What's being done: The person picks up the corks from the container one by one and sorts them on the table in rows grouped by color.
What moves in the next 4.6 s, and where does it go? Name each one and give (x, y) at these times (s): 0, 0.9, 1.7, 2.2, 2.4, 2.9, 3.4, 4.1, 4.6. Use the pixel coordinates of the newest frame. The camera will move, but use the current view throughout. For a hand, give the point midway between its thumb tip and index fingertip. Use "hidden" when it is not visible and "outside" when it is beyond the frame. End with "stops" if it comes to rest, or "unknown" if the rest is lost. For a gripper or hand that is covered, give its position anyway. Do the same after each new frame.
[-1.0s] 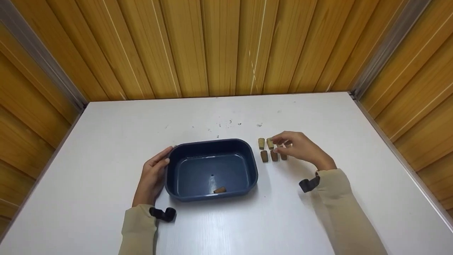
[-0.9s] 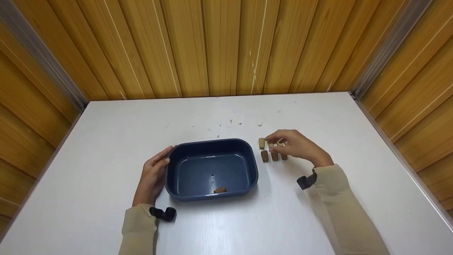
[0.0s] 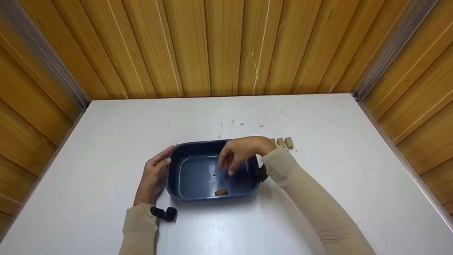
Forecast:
dark brown cork: (222, 192) hidden (219, 180) (226, 165) (231, 161) (246, 146) (272, 141) (292, 147) (295, 151)
right hand: (229, 174) (227, 195) (223, 181) (229, 168) (233, 165) (249, 150) (275, 144) (296, 151) (299, 154)

